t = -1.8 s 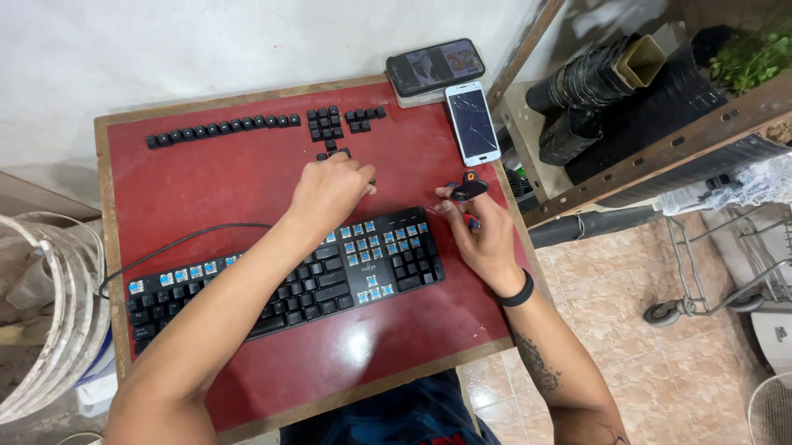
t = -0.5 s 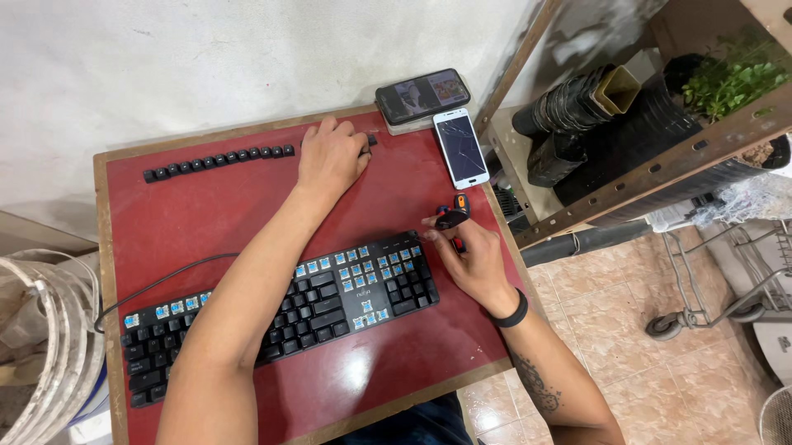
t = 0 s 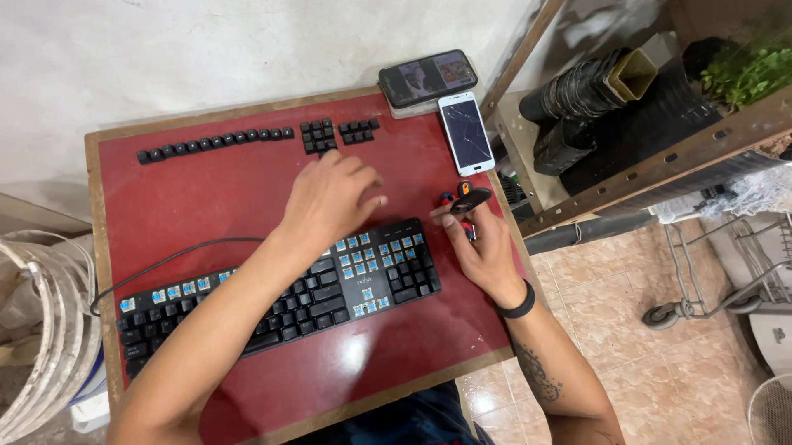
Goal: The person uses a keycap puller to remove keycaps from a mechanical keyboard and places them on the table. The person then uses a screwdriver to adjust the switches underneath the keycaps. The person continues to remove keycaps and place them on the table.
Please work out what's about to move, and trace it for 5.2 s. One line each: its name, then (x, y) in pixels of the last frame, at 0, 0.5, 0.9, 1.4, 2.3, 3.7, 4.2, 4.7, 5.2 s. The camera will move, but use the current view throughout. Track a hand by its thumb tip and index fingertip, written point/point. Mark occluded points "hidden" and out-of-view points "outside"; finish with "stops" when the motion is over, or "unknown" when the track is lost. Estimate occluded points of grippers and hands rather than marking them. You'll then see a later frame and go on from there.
black-handled wire keycap puller: (465, 204) (444, 218) (432, 244) (403, 266) (446, 237) (466, 225) stops
black keycap: (392, 273) (392, 273) (392, 273) (392, 273) (404, 259) (419, 242) stops
left hand: (376, 197)/(375, 182) (398, 268)/(397, 263) (383, 276)/(389, 265) (374, 278)/(380, 259) (396, 274)/(395, 259) (387, 273)/(385, 266) (366, 285)/(375, 280) (390, 262)/(386, 274) (371, 256)/(364, 254)
right hand: (445, 216)/(444, 218) (430, 231)/(429, 229) (417, 256)/(416, 250) (392, 274)/(391, 269) (427, 249)/(428, 241) (453, 231)/(456, 224) (442, 235)/(443, 229) stops

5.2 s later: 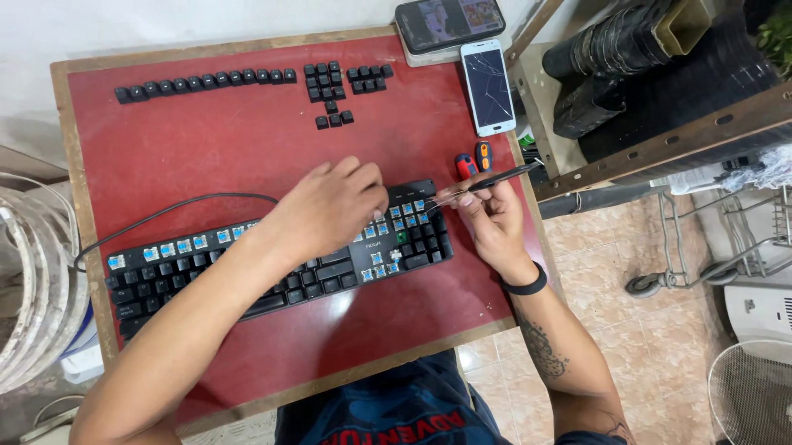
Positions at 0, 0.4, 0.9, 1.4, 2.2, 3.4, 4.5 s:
black-handled wire keycap puller: (483, 184) (482, 183) (481, 185) (477, 186) (478, 185) (456, 195) (486, 175)
black keycap: (431, 204) (431, 203) (430, 206) (430, 205) (430, 203) (417, 208) (390, 156)
blue keyboard switch: (395, 255) (395, 255) (393, 256) (400, 233) hidden hidden (404, 235)
left hand: (382, 214)/(373, 211) (317, 170)/(315, 178) (384, 260)/(387, 249) (396, 235)/(382, 226) (404, 230)/(389, 235) (409, 213)/(402, 207) (392, 166)/(381, 156)
right hand: (461, 196)/(460, 187) (459, 195)/(459, 188) (456, 197)/(456, 191) (457, 197)/(455, 190) (457, 197)/(457, 190) (433, 201)/(435, 195) (462, 180)/(467, 175)

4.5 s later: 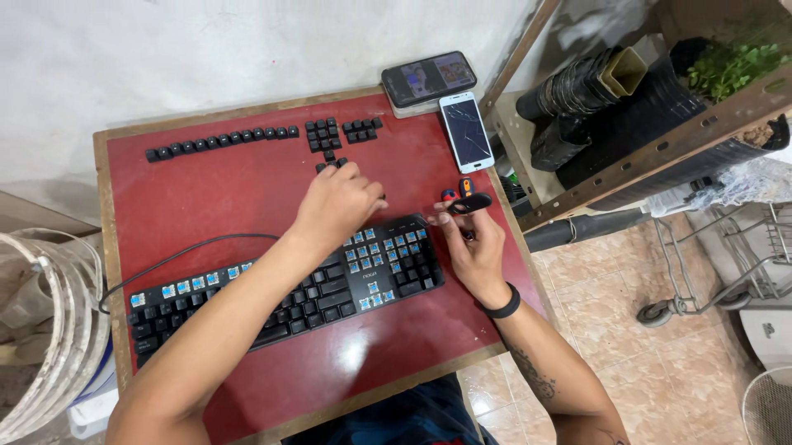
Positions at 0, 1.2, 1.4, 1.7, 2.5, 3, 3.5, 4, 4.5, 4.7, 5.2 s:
black-handled wire keycap puller: (465, 206) (467, 217) (467, 217) (471, 210) (417, 251) (440, 246) (433, 241) (442, 230) (442, 225) (452, 218) (448, 222)
black keycap: (381, 195) (356, 148) stops
black keycap: (407, 262) (407, 262) (407, 262) (407, 262) (407, 262) (407, 262) (407, 251) (412, 245) (414, 247) (400, 223) (374, 179)
left hand: (385, 205)/(374, 197) (354, 156)/(348, 146) (353, 156)/(347, 149) (364, 158)/(354, 148) (388, 281)/(391, 273) (385, 279)/(389, 271) (402, 267)/(398, 254) (409, 253)/(405, 242) (412, 249)/(402, 252) (386, 227)/(375, 230) (368, 171)/(365, 177)
right hand: (445, 212)/(448, 208) (444, 222)/(445, 225) (444, 221)/(446, 225) (446, 220)/(445, 216) (409, 257)/(408, 254) (421, 248)/(417, 247) (415, 248)/(413, 241) (416, 237)/(420, 229) (419, 235)/(424, 227) (434, 227)/(432, 219) (428, 231)/(434, 225)

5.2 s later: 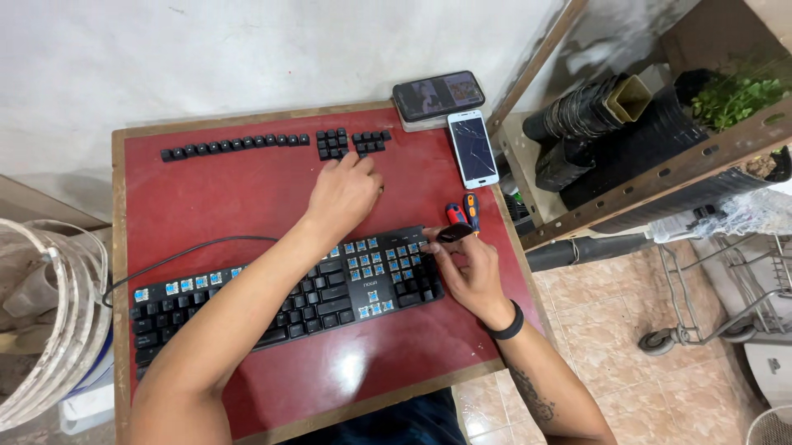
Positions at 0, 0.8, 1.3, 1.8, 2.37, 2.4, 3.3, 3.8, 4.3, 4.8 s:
black-handled wire keycap puller: (450, 235) (457, 231) (443, 236) (438, 240) (439, 262) (443, 261) (450, 240) (466, 228) stops
black keycap: (380, 189) (375, 159) stops
black keycap: (418, 272) (418, 272) (418, 272) (418, 272) (418, 272) (418, 272) (419, 256) (405, 216) (394, 183) (385, 156)
left hand: (375, 181)/(371, 187) (372, 170)/(368, 157) (389, 251)/(386, 242) (386, 283)/(386, 276) (384, 288)/(386, 277) (383, 288)/(386, 277) (423, 268)/(414, 251) (416, 255)/(404, 253) (370, 185)/(373, 193) (384, 167)/(379, 156)
right hand: (430, 243)/(436, 237) (436, 241)/(437, 237) (433, 243)/(430, 237) (426, 251)/(424, 248) (427, 261)/(420, 261) (427, 260)/(420, 260) (429, 245)/(428, 234) (444, 235)/(446, 227) (452, 231)/(456, 225) (448, 233)/(453, 225)

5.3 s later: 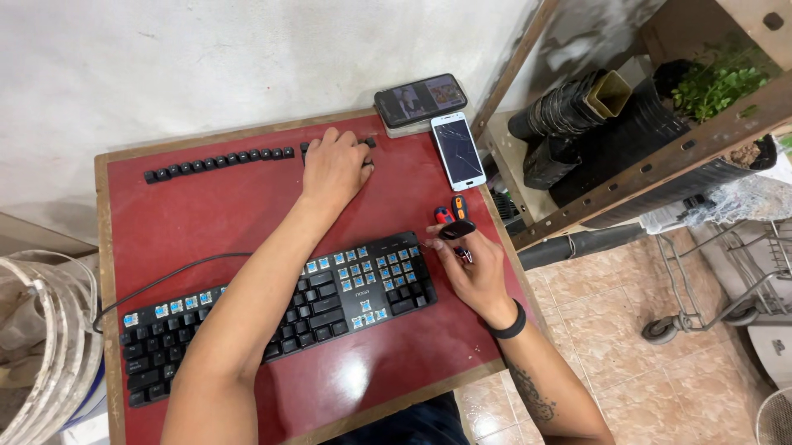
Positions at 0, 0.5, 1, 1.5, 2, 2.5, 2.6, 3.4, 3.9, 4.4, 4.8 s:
black-handled wire keycap puller: (453, 231) (453, 232) (456, 230) (407, 275) (400, 287) (419, 270) (424, 265) (457, 240) (452, 243) stops
black keycap: (394, 297) (394, 297) (394, 297) (394, 297) (394, 297) (388, 287) (389, 285) (414, 261) (410, 263) stops
left hand: (367, 170)/(362, 161) (357, 173)/(351, 155) (364, 208)/(353, 192) (372, 299)/(369, 293) (370, 287)/(371, 291) (376, 294)/(373, 288) (380, 296)/(376, 283) (388, 288)/(385, 279) (385, 299)/(390, 295) (384, 300)/(381, 296) (383, 296)/(381, 294)
right hand: (436, 238)/(438, 237) (434, 239)/(435, 240) (443, 239)/(440, 221) (397, 284)/(392, 275) (395, 290)/(388, 289) (404, 277)/(400, 274) (406, 274)/(403, 269) (446, 248)/(442, 242) (441, 251)/(438, 244) stops

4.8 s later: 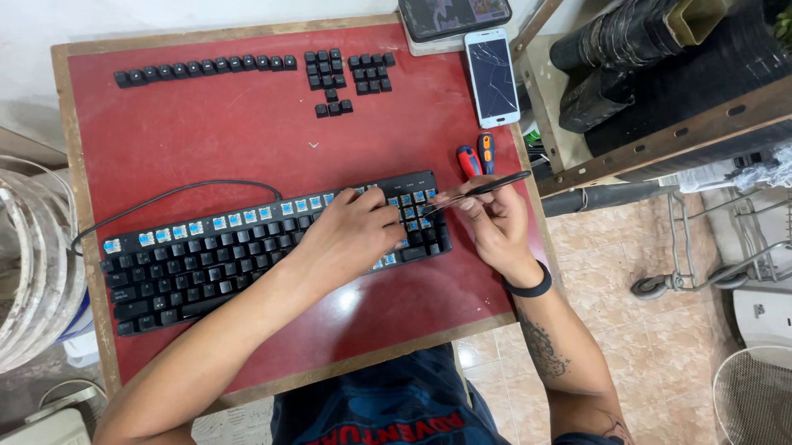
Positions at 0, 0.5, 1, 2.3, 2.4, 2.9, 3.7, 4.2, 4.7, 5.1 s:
black-handled wire keycap puller: (478, 189) (454, 192) (448, 198) (482, 175) (483, 174) (481, 176) (441, 206) (431, 226) (450, 213) (466, 199)
black keycap: (428, 209) (412, 212) (392, 210) (372, 109) (370, 106) (368, 98) stops
black keycap: (416, 239) (416, 239) (416, 239) (416, 239) (416, 239) (416, 239) (416, 239) (416, 239) (416, 229) (420, 220)
left hand: (395, 241)/(392, 239) (400, 227)/(392, 219) (410, 217)/(400, 206) (366, 110)/(363, 101) (366, 109)/(364, 97) (366, 107)/(361, 92) (399, 237)/(402, 228) (395, 242)/(400, 228) (393, 244)/(399, 226) (412, 235)/(411, 219)
right hand: (460, 199)/(458, 191) (430, 202)/(428, 191) (426, 202)/(424, 190) (461, 183)/(463, 169) (461, 183)/(464, 169) (460, 184)/(463, 172) (428, 219)/(426, 210) (422, 231)/(418, 227) (434, 221)/(430, 219) (447, 208)/(445, 202)

